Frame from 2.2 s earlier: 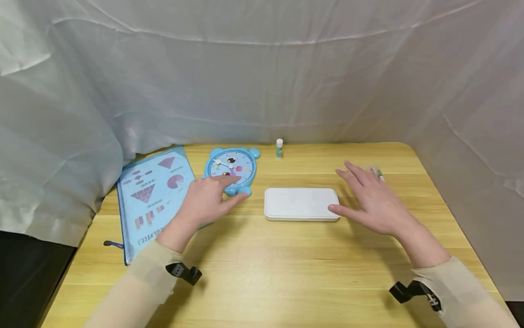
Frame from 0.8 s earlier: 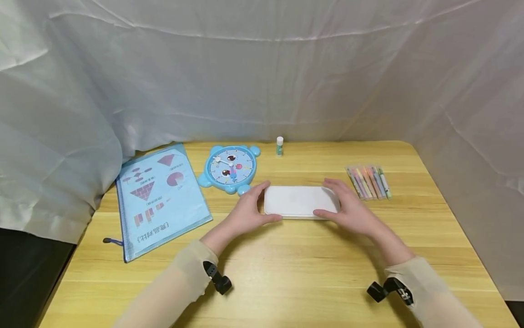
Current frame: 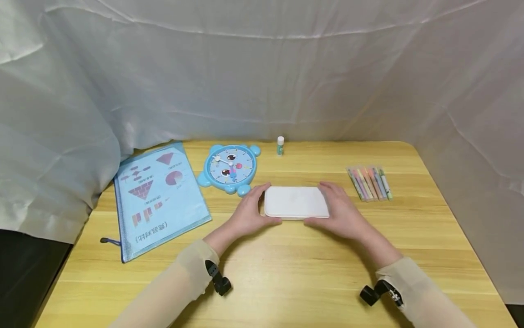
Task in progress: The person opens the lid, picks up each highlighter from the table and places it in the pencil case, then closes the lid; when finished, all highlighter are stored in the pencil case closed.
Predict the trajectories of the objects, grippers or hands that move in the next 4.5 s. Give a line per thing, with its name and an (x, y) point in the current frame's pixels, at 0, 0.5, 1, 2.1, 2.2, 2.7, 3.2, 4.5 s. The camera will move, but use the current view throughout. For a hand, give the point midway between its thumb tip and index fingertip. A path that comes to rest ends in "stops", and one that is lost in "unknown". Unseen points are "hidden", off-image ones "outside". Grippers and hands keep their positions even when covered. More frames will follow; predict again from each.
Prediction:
white plastic pencil case: (300, 202) (300, 202) (300, 202) (300, 201) (300, 201) (301, 201) (302, 198) (302, 190)
right hand: (313, 202) (312, 203) (313, 203) (312, 199) (313, 197) (319, 190) (327, 177) (332, 162)

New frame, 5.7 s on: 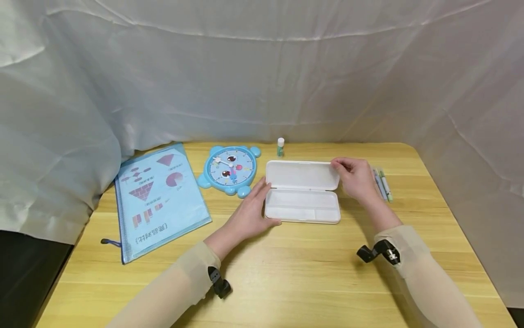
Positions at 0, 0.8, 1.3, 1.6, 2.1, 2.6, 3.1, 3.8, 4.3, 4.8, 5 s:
right hand: (333, 163) (333, 164) (333, 164) (333, 163) (333, 164) (333, 164) (334, 164) (351, 160) (366, 167) (370, 177) (370, 180)

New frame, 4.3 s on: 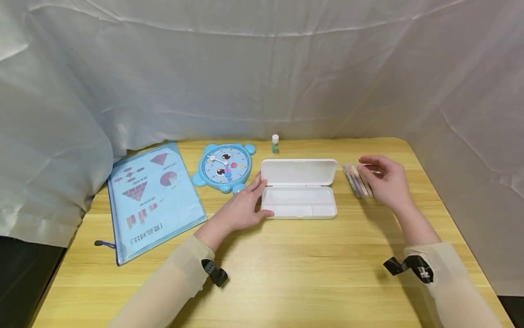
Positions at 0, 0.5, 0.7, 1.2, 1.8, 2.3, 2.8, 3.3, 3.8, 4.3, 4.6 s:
pale green highlighter: (350, 181) (350, 181) (350, 181) (350, 181) (348, 180) (345, 182) (350, 169) (354, 157) (334, 162) (313, 171) (304, 177)
right hand: (360, 163) (364, 172) (364, 176) (356, 187) (351, 190) (349, 190) (356, 182) (359, 172) (342, 176) (325, 181) (315, 185)

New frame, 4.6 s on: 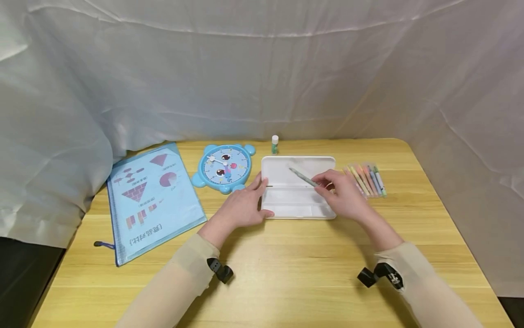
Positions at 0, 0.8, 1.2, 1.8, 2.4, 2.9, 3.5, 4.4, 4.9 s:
pale green highlighter: (304, 178) (285, 198) (285, 201) stops
pink highlighter: (356, 181) (356, 181) (356, 181) (356, 181) (356, 181) (356, 181) (354, 184) (357, 167) (344, 159)
right hand: (315, 186) (301, 198) (301, 199) (318, 190) (353, 182) (362, 191) (358, 195) (367, 176) (356, 169)

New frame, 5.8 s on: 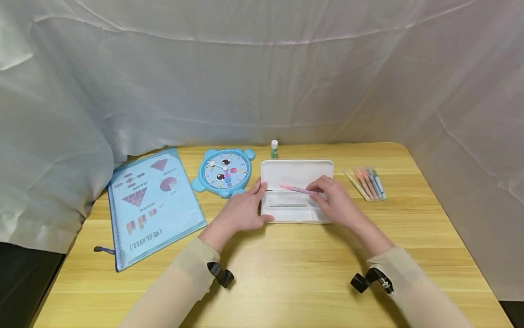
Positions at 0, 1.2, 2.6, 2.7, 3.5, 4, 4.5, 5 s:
pink highlighter: (298, 190) (287, 202) stops
yellow highlighter: (357, 186) (357, 186) (357, 186) (357, 186) (356, 185) (351, 181) (348, 164) (317, 180)
right hand: (310, 193) (300, 201) (364, 188) (365, 191) (360, 195) (362, 191) (359, 176) (329, 185)

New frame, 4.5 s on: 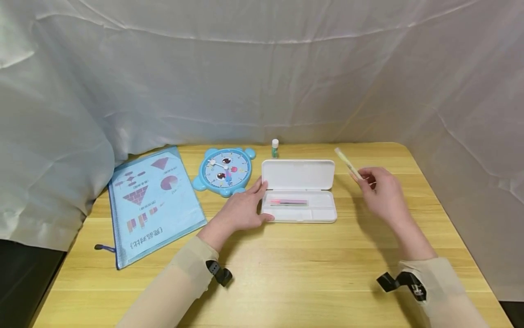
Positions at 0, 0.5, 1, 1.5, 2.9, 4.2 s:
yellow highlighter: (349, 164) (318, 180) (298, 187) (287, 195) stops
right hand: (360, 176) (330, 184) (311, 190) (302, 197) (324, 188) (364, 195)

